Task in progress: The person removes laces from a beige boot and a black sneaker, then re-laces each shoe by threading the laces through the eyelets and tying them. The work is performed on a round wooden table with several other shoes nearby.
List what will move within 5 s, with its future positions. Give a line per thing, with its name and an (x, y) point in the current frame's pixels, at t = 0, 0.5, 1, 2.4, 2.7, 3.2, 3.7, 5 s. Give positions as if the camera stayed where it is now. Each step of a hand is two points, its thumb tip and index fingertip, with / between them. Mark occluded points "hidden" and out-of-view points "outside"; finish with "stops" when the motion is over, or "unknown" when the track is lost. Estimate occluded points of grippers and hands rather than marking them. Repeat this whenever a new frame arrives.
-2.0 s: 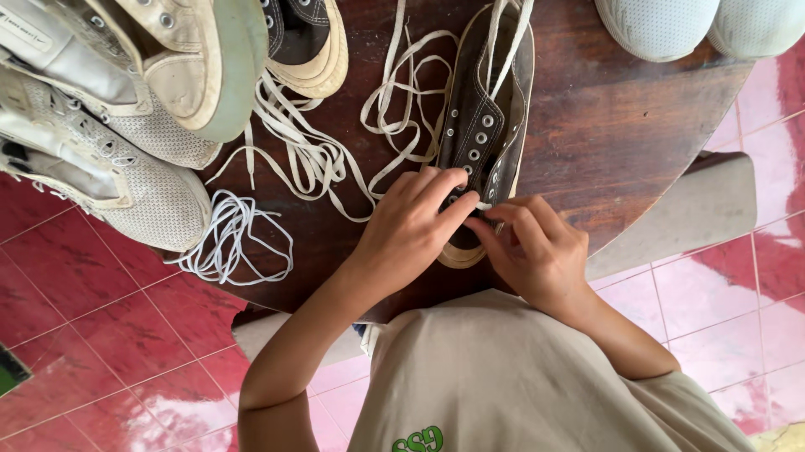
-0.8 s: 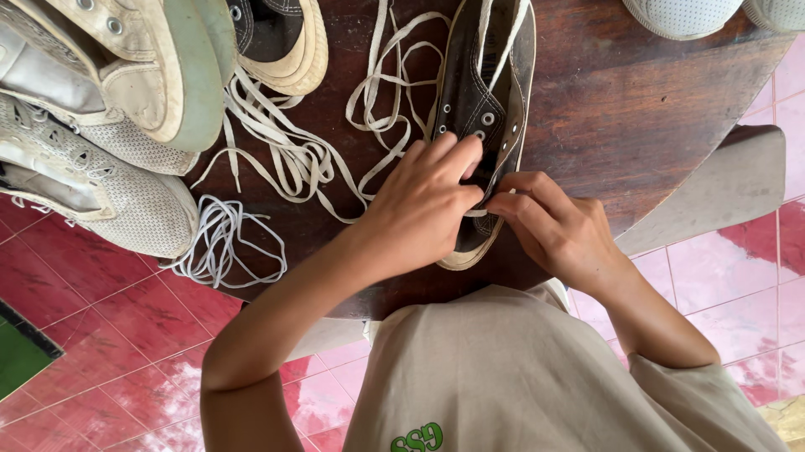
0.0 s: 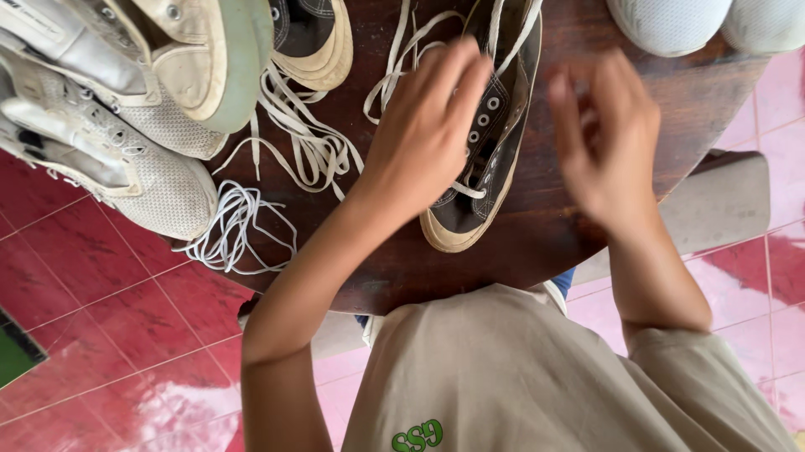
black canvas sneaker: (487, 126) (487, 141) (484, 146) (484, 146) (489, 111) (484, 109) (479, 110) (478, 104)
white flat shoelace: (468, 191) (525, 54) (527, 111) (522, 228) (505, 220) (499, 218) (464, 162) (493, 178)
left hand: (454, 98)/(483, 56) (513, 38)/(500, 20) outside (406, 257)/(416, 245) (464, 178)/(462, 162) (457, 176)/(459, 176) (289, 141)/(298, 114) (441, 157)/(455, 153)
right hand: (558, 85)/(561, 87) outside outside (648, 131)/(637, 132) (525, 178)/(525, 169) (485, 179)/(486, 169) (562, 166)/(551, 171) (563, 170)/(547, 162)

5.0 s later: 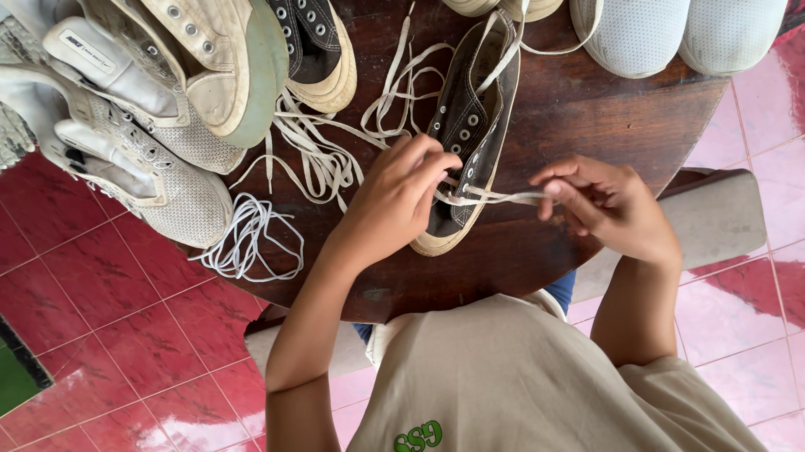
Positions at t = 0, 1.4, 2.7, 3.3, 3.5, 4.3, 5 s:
black canvas sneaker: (470, 132) (460, 129) (499, 156) (474, 159) stops
white flat shoelace: (484, 197) (452, 197) (537, 167) (519, 155) (445, 128) (426, 213) (479, 224)
left hand: (438, 179)/(451, 176) (401, 186)/(417, 161) (513, 97)/(492, 86) (481, 160)/(496, 171) (433, 175)/(454, 184) (208, 68)/(212, 48) (446, 201)/(441, 193)
right hand: (552, 191)/(537, 184) (495, 187)/(461, 166) (643, 99)/(627, 110) (588, 77)/(596, 60) (489, 205)/(485, 181) (521, 280)/(518, 268) (484, 141)/(492, 98)

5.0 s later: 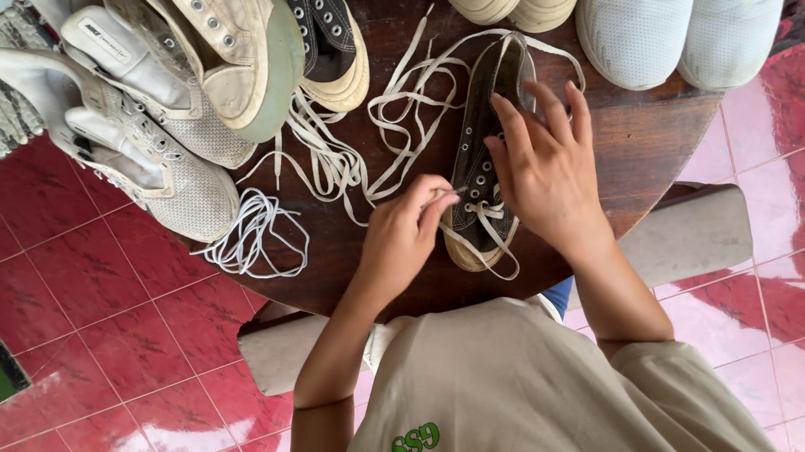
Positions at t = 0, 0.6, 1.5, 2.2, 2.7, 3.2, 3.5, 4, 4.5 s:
black canvas sneaker: (485, 151) (487, 142) (493, 143) (496, 136) stops
white flat shoelace: (484, 220) (482, 212) (485, 212) (474, 201) (488, 184) (483, 179) (481, 177) (485, 178) hidden
left hand: (452, 197)/(447, 189) (461, 201)/(458, 194) (472, 195)/(466, 192) (450, 227)/(441, 226) (440, 182)/(444, 144) (479, 198)/(445, 198) (490, 213)/(451, 202) (483, 208)/(455, 191) (478, 206)/(456, 194)
right hand: (491, 139)/(501, 97) (479, 140)/(484, 106) (494, 199)/(475, 111) (506, 179)/(481, 141) (662, 38)/(648, 16) unknown

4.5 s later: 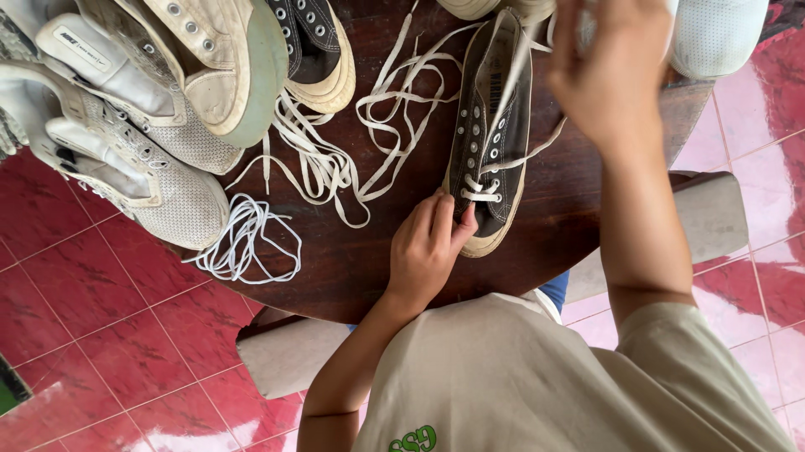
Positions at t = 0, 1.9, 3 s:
left hand: (471, 206)/(449, 195) (452, 185)/(459, 165) (449, 201)/(466, 197)

